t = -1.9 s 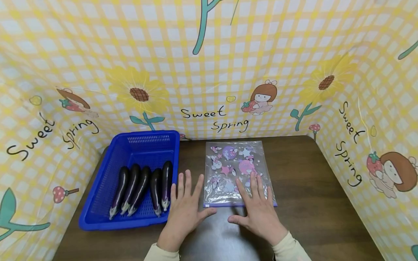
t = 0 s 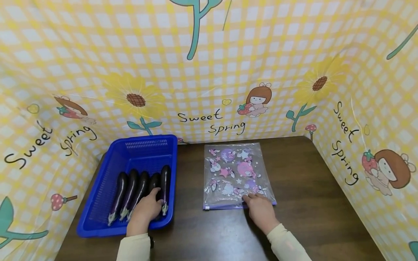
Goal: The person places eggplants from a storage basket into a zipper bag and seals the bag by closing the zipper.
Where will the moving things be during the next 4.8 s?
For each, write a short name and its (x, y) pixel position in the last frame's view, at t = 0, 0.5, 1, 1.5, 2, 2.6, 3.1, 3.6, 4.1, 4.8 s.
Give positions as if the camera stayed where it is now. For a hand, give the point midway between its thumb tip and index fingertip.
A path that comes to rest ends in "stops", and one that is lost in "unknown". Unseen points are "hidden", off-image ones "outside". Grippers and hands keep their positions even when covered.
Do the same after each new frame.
dark purple eggplant: (154, 186) (155, 189) (152, 189) (143, 182) (142, 181) (183, 190) (221, 207) (218, 205) (221, 200) (225, 186)
left hand: (156, 192) (149, 192) (142, 188) (136, 181) (132, 183) (172, 198) (204, 216) (204, 211) (203, 211) (202, 199)
right hand: (241, 199) (244, 189) (246, 186) (244, 183) (247, 181) (243, 181) (243, 181) (243, 183) (241, 185) (237, 191)

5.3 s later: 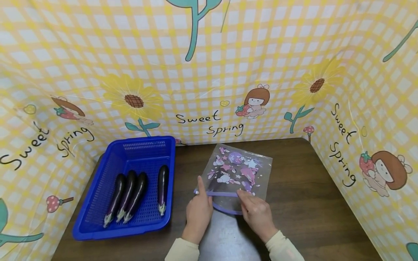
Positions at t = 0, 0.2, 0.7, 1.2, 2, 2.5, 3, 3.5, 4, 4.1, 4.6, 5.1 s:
dark purple eggplant: (163, 189) (163, 189) (163, 189) (163, 189) (153, 190) (150, 188) (144, 185) (142, 184) (144, 184) (144, 183) (155, 189) (172, 197)
left hand: (198, 186) (197, 187) (201, 191) (166, 178) (157, 201) (144, 185) (137, 185) (137, 185) (136, 187) (137, 187) (148, 192) (163, 201)

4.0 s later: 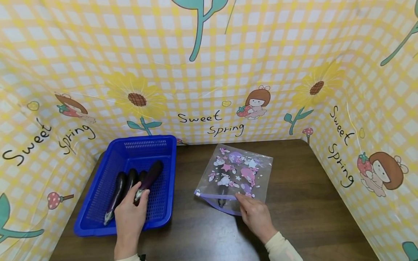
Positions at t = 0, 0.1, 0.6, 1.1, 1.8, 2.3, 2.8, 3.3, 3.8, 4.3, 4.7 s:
dark purple eggplant: (149, 179) (150, 178) (162, 183) (179, 190) (204, 208) (210, 215) (211, 214) (218, 209) (221, 206) (224, 198) (225, 196)
left hand: (138, 185) (139, 185) (149, 190) (164, 199) (185, 215) (190, 221) (195, 219) (202, 217) (204, 215) (207, 213) (209, 210)

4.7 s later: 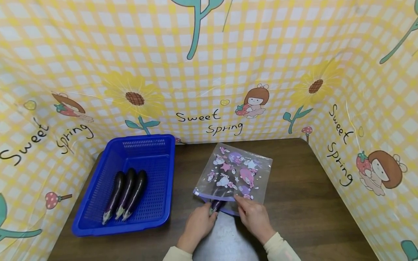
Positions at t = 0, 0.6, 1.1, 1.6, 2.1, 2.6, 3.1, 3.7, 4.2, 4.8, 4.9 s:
dark purple eggplant: (223, 195) (225, 192) (225, 189) stops
left hand: (208, 210) (207, 210) (208, 204) (206, 205) (207, 205) (204, 207) (177, 190) (156, 190) (156, 191) (140, 201) (141, 205)

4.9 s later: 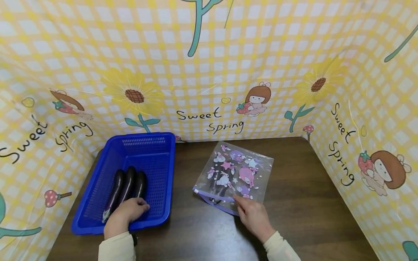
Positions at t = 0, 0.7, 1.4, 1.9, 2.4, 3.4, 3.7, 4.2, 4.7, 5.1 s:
dark purple eggplant: (140, 191) (146, 177) (163, 180) (176, 187) (184, 195) (205, 213) (212, 216) (217, 214) (224, 207) (229, 200)
left hand: (141, 204) (136, 187) (148, 193) (157, 199) (165, 205) (184, 224) (189, 224) (201, 223) (210, 220) (218, 215)

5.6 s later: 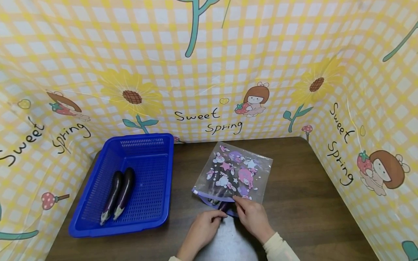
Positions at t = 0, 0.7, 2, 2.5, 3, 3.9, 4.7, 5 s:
dark purple eggplant: (230, 195) (232, 187) stops
dark purple eggplant: (125, 193) (125, 193) (125, 193) (125, 193) (130, 190) (138, 186) stops
left hand: (217, 215) (213, 205) (206, 208) (146, 190) unknown

